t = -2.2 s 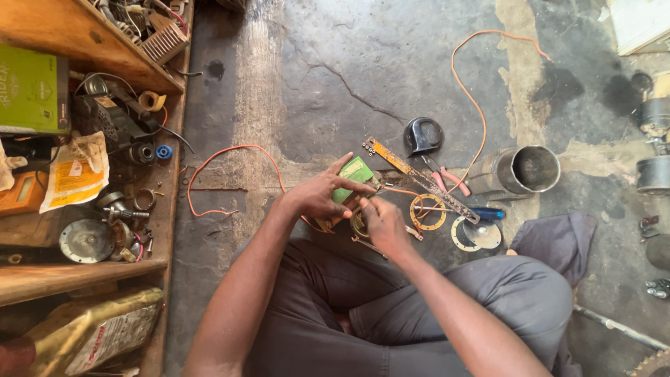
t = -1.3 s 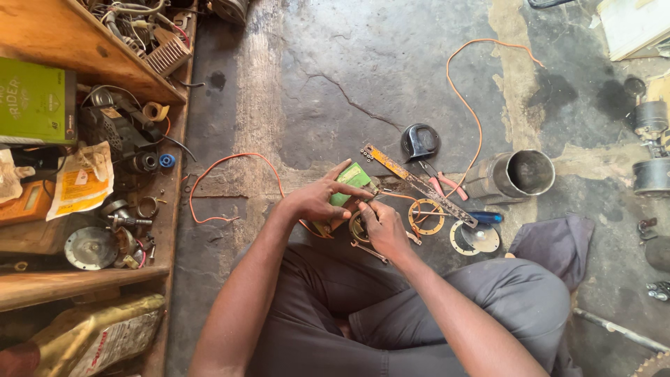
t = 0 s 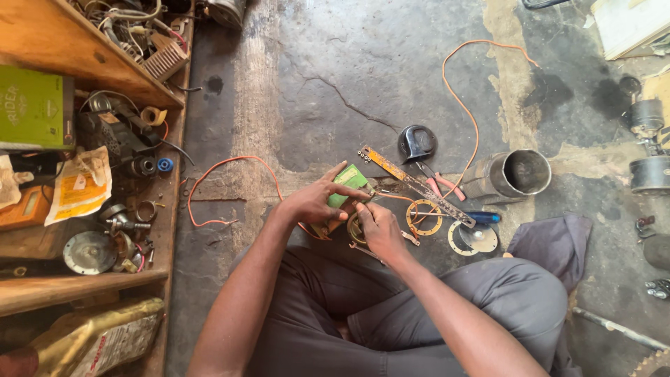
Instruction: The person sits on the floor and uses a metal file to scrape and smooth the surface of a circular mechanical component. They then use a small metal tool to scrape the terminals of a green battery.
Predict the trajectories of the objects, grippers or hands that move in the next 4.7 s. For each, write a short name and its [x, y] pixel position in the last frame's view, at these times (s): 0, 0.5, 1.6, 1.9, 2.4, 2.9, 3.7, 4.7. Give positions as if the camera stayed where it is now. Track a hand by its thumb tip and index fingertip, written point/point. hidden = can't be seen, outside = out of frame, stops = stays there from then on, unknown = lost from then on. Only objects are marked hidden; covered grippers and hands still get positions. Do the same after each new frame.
right hand: [356, 209]/[356, 219] [357, 208]/[358, 215] [354, 210]/[354, 216] [353, 210]/[355, 221] [348, 215]/[345, 231] [350, 212]/[349, 231] [353, 209]/[355, 222] [354, 205]/[354, 221]

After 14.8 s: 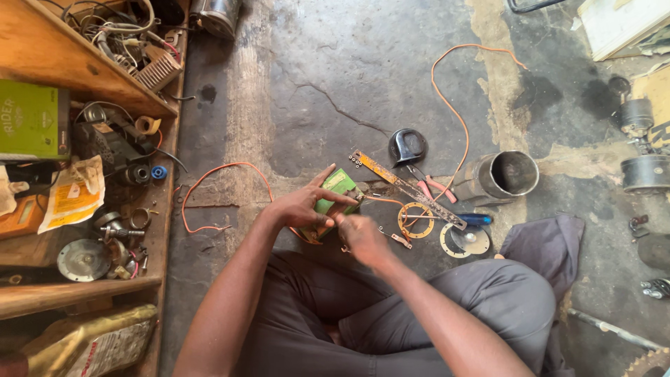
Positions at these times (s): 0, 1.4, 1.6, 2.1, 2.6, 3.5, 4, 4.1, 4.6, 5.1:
right hand: [339, 215]/[342, 236] [343, 213]/[342, 230] [343, 211]/[345, 231] [346, 209]/[350, 231] [353, 210]/[348, 223] [347, 213]/[348, 231] [344, 218]/[346, 233] stops

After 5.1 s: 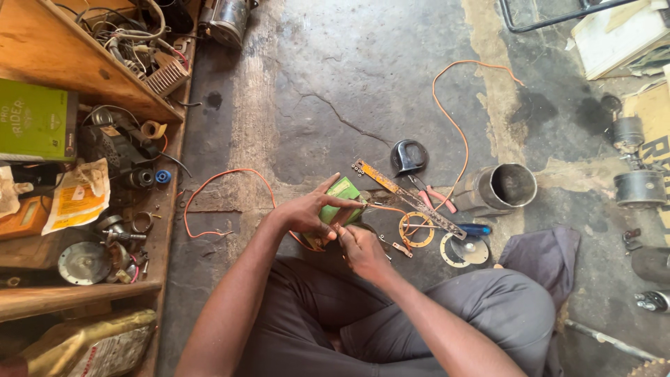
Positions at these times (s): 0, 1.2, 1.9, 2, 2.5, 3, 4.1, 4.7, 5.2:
right hand: [345, 224]/[346, 240] [349, 223]/[348, 241] [345, 226]/[348, 239] [343, 228]/[345, 241] [345, 225]/[347, 239] [343, 227]/[344, 240] [350, 224]/[349, 238] [373, 216]/[368, 201] [380, 217]/[374, 204]

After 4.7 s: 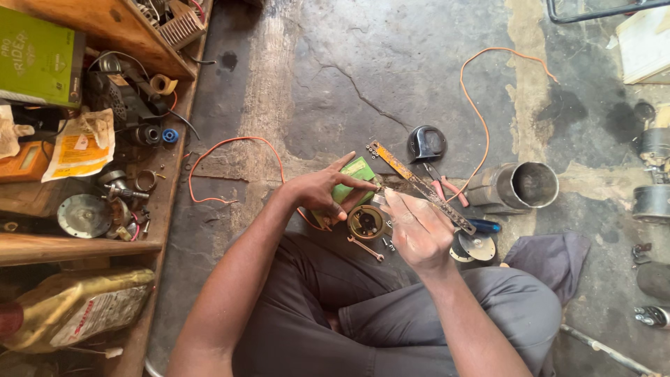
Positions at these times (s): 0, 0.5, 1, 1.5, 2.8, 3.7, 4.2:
small flat metal file: [381, 192] [383, 192] [355, 209] [346, 210] [349, 207] [372, 188] [379, 180]
left hand: [335, 225]/[375, 189] [335, 224]/[374, 187] [335, 224]/[374, 187] [336, 222]/[374, 187] [336, 225]/[375, 186] [337, 221]/[370, 183] [339, 213]/[371, 172]
right hand: [392, 203]/[391, 188] [399, 205]/[396, 191] [358, 206]/[355, 213] [352, 208]/[353, 223] [358, 202]/[361, 213] [379, 192]/[370, 204] [386, 185]/[374, 192]

